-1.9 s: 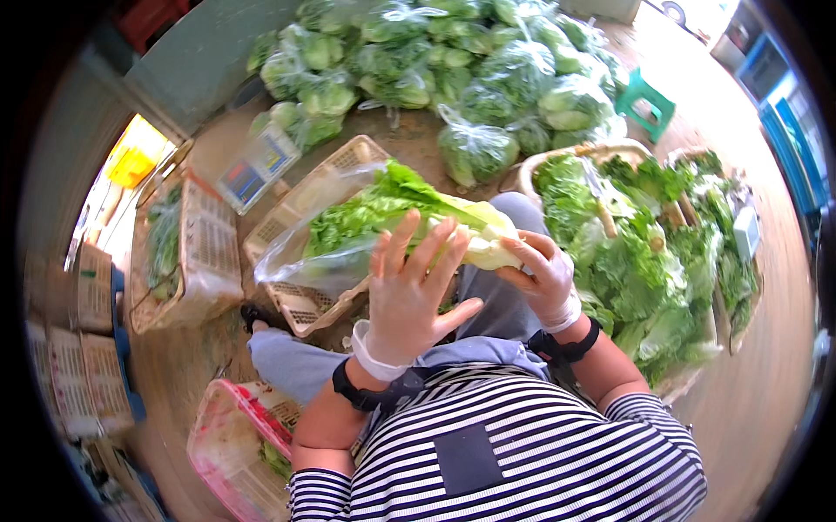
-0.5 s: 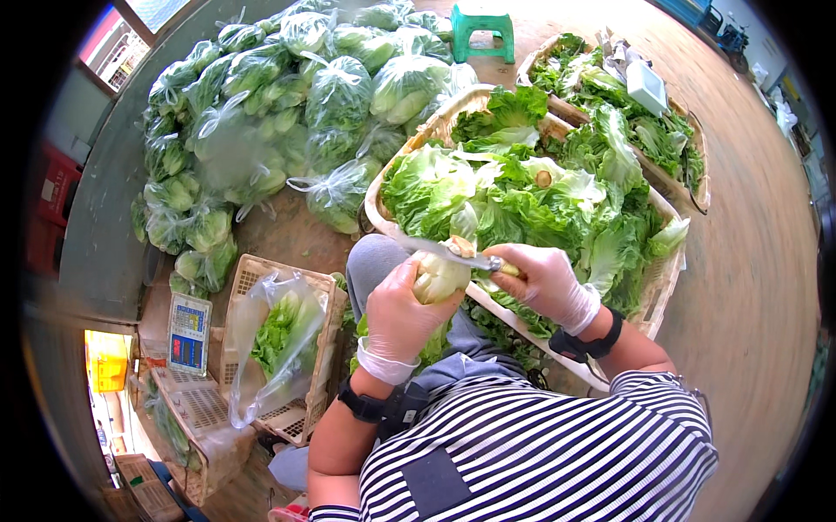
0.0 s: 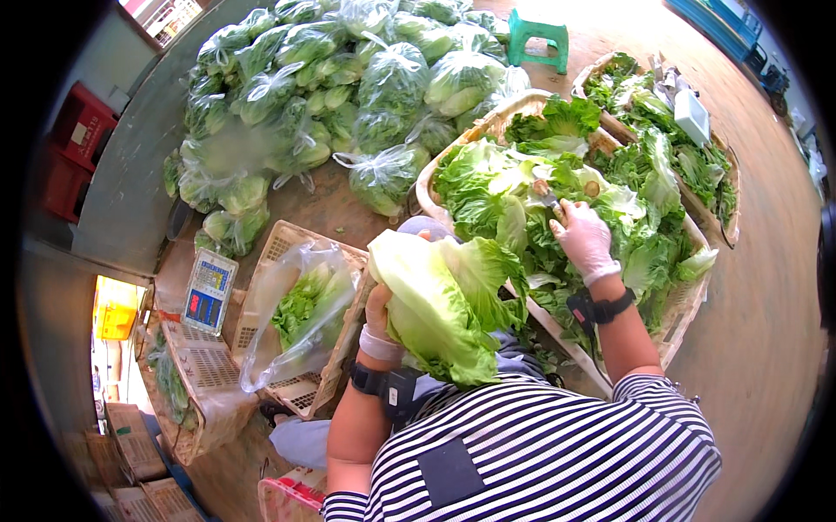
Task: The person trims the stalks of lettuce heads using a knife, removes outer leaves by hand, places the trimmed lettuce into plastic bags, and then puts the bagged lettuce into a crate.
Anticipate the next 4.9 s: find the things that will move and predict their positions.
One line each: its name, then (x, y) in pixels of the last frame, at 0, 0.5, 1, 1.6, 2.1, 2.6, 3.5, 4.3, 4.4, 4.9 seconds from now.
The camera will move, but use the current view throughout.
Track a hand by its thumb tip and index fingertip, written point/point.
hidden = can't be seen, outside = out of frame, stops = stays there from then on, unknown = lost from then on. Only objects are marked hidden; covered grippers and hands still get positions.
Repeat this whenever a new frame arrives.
pale green lettuce head: (441, 303) (404, 310) (295, 290) (315, 357) (306, 356) (322, 325) stops
large leafy lettuce head: hidden hidden hidden hidden hidden hidden hidden outside (233, 417) (397, 227)
knife with wooden handle: (556, 210) (531, 196) (531, 196) (531, 196) (531, 196) (531, 196) (531, 196) (531, 196) (546, 202) (560, 208)
clear plastic bag of lettuce: (300, 313) (300, 313) (300, 313) (288, 324) (306, 331) (292, 325) (308, 323) stops
left hand: (378, 280)/(416, 238) (362, 288)/(404, 258) (274, 378)/(252, 391) (250, 386)/(251, 370) (260, 362)/(248, 353) (260, 346)/(248, 345) (316, 514)/(315, 510) (243, 460)/(243, 432) (249, 406)/(259, 371) (394, 258)/(427, 240)
right hand: (555, 222)/(565, 205) (592, 191)/(602, 158) (314, 297)/(308, 252) (333, 360)/(320, 366) (302, 333)/(296, 327) (319, 292)/(301, 304) (562, 79)/(546, 87) (567, 162)/(587, 137) (569, 212)/(583, 206) (539, 243)/(544, 235)

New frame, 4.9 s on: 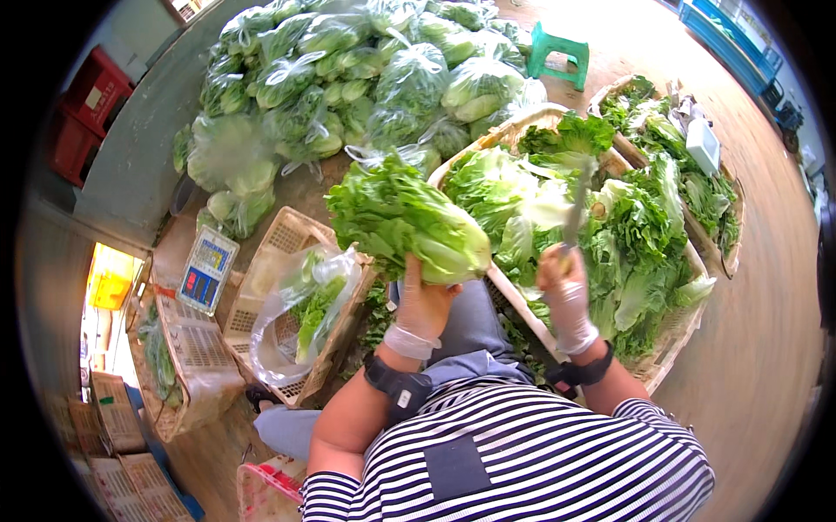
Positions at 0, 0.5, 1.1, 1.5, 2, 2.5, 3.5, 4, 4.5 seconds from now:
large leafy lettuce head: (408, 224) (523, 226) (518, 295) (541, 294) (540, 311) (531, 281) (408, 326) (344, 345) (350, 362)
knife with wooden handle: (573, 224) (584, 185) (537, 266) (604, 291) (577, 244) (542, 193) (561, 160) (517, 196) (535, 210)
left hand: (402, 255)/(436, 241) (529, 280)/(514, 193) (523, 291)/(509, 256) (523, 295)/(510, 249) (520, 228)/(512, 209) (505, 267)/(512, 249) (360, 305)/(398, 288) (333, 343)/(375, 316) (331, 343)/(378, 315)
right hand: (546, 257)/(551, 249) (550, 236)/(560, 234) (546, 292)/(552, 281) (585, 296)/(590, 295) (577, 297)/(546, 266) (536, 225)/(541, 214) (572, 182)/(574, 179) (521, 225)/(518, 211) (400, 306)/(375, 291)

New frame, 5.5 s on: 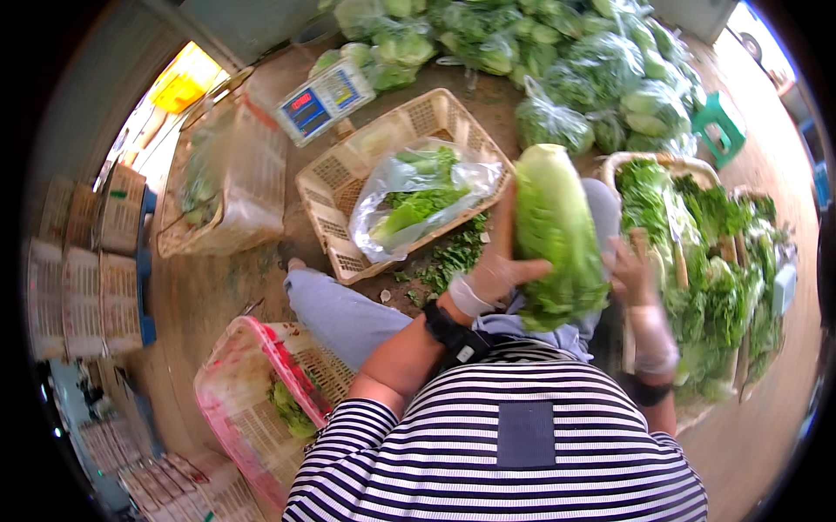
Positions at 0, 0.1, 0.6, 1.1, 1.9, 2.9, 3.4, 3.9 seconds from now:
large leafy lettuce head: (555, 235) (545, 222) (422, 194) (388, 201) (406, 197) (406, 197) hidden hidden
clear plastic bag of lettuce: (421, 196) (421, 196) (394, 187) (388, 192) (401, 195) (392, 163) (388, 185) (399, 185)
left hand: (543, 270)/(505, 184) (540, 280)/(500, 189) (371, 231)/(367, 221) (343, 236)/(352, 224) (309, 250)/(327, 250) (383, 180)/(396, 166) (348, 204)/(350, 207) (377, 214)/(374, 218)
right hand: (638, 299)/(645, 237) (568, 265)/(573, 215) (461, 206)/(440, 167) (408, 187)/(412, 184) (609, 118)/(585, 87) (424, 150)/(412, 156) (419, 165)/(421, 172) (447, 143)/(442, 142)

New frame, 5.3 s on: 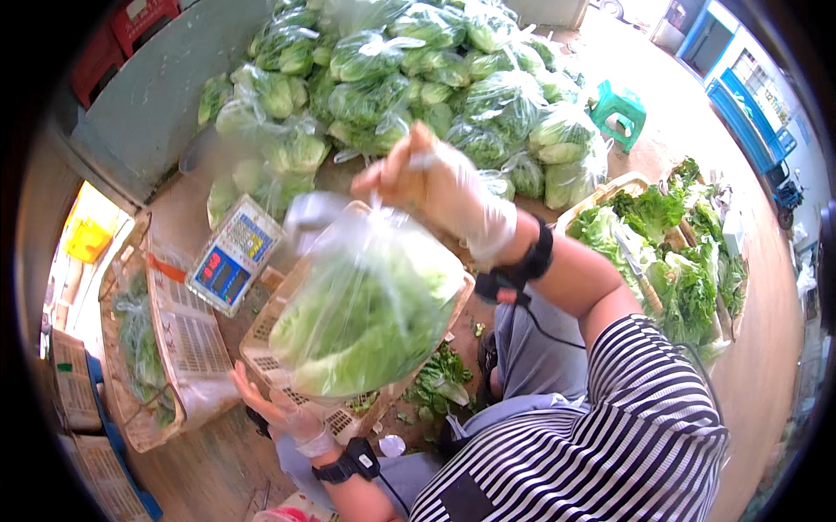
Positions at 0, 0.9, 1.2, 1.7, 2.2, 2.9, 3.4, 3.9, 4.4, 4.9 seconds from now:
clear plastic bag of lettuce: (366, 303) (474, 93) stops
empty clear plastic bag: hidden hidden hidden (439, 495) outside (447, 519) (370, 496) (392, 485) (390, 486) (380, 517)
left hand: (269, 391)/(233, 369) (317, 500)/(312, 493) (465, 503)/(441, 513) (463, 508)/(465, 511) outside (497, 504)/(500, 500) (447, 521)/(441, 521) (396, 492)/(351, 508) (375, 509)/(359, 505) outside
right hand: (415, 129)/(388, 177) (436, 359)/(425, 355) (454, 363)/(445, 359) (452, 351)/(446, 351) (452, 354)/(448, 354) (474, 483)/(463, 476) (386, 423)/(363, 401) (405, 427)/(410, 420) (379, 464)/(369, 451) (419, 487)/(426, 479)

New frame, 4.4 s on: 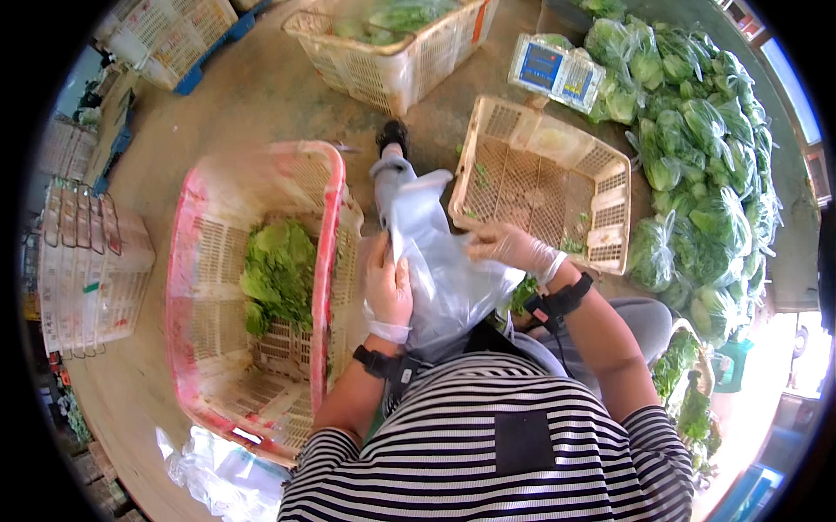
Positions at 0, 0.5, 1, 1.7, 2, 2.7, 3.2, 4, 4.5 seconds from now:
empty clear plastic bag: (441, 268) (454, 256) (453, 264) (459, 240) (492, 249) (505, 244) (532, 236) (560, 225) (584, 157)
left hand: (403, 263)/(396, 246) (436, 216)/(402, 228) (440, 205)/(413, 219) (523, 274)/(510, 271) (482, 230)/(484, 240) (457, 250)/(462, 275) (391, 178)/(383, 197) (463, 161)/(468, 160) (534, 137)/(541, 134)
right hand: (474, 245)/(473, 235) (504, 284)/(503, 290) (504, 282)/(506, 290) (501, 246)/(501, 260) (548, 236)/(547, 257) (575, 227)/(575, 226) (652, 274)/(650, 273) (662, 230)/(661, 221) (660, 220)/(659, 212)

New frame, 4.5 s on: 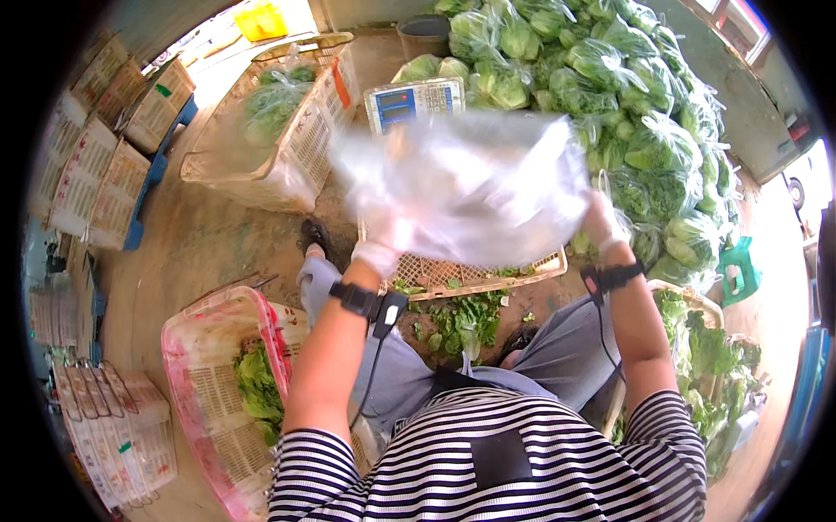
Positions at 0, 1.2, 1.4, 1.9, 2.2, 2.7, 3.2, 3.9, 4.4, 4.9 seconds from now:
lettuce head with browned stalk: (257, 381) (257, 381) (257, 381) (257, 381) (277, 376) (276, 365) (217, 385) (594, 421) (602, 403) (619, 421)
empty clear plastic bag: (470, 185) (506, 243) (499, 238) (475, 244) stops
left hand: (405, 199)/(413, 191) (436, 222)/(420, 205) (423, 243)/(390, 211) (234, 378)/(232, 380) (258, 363)/(248, 374) (261, 354)/(260, 368) (243, 392)/(208, 361) (628, 407)/(630, 391) (665, 362)/(661, 352) (608, 415)/(629, 390)
right hand: (582, 202)/(578, 194) (522, 225)/(514, 236) (512, 227)/(517, 234) (323, 340)/(298, 317) (315, 347)/(304, 334) (316, 342)/(306, 332) (315, 390)/(288, 298) (678, 436)/(693, 433) (621, 415)/(629, 378) (671, 396)/(681, 387)

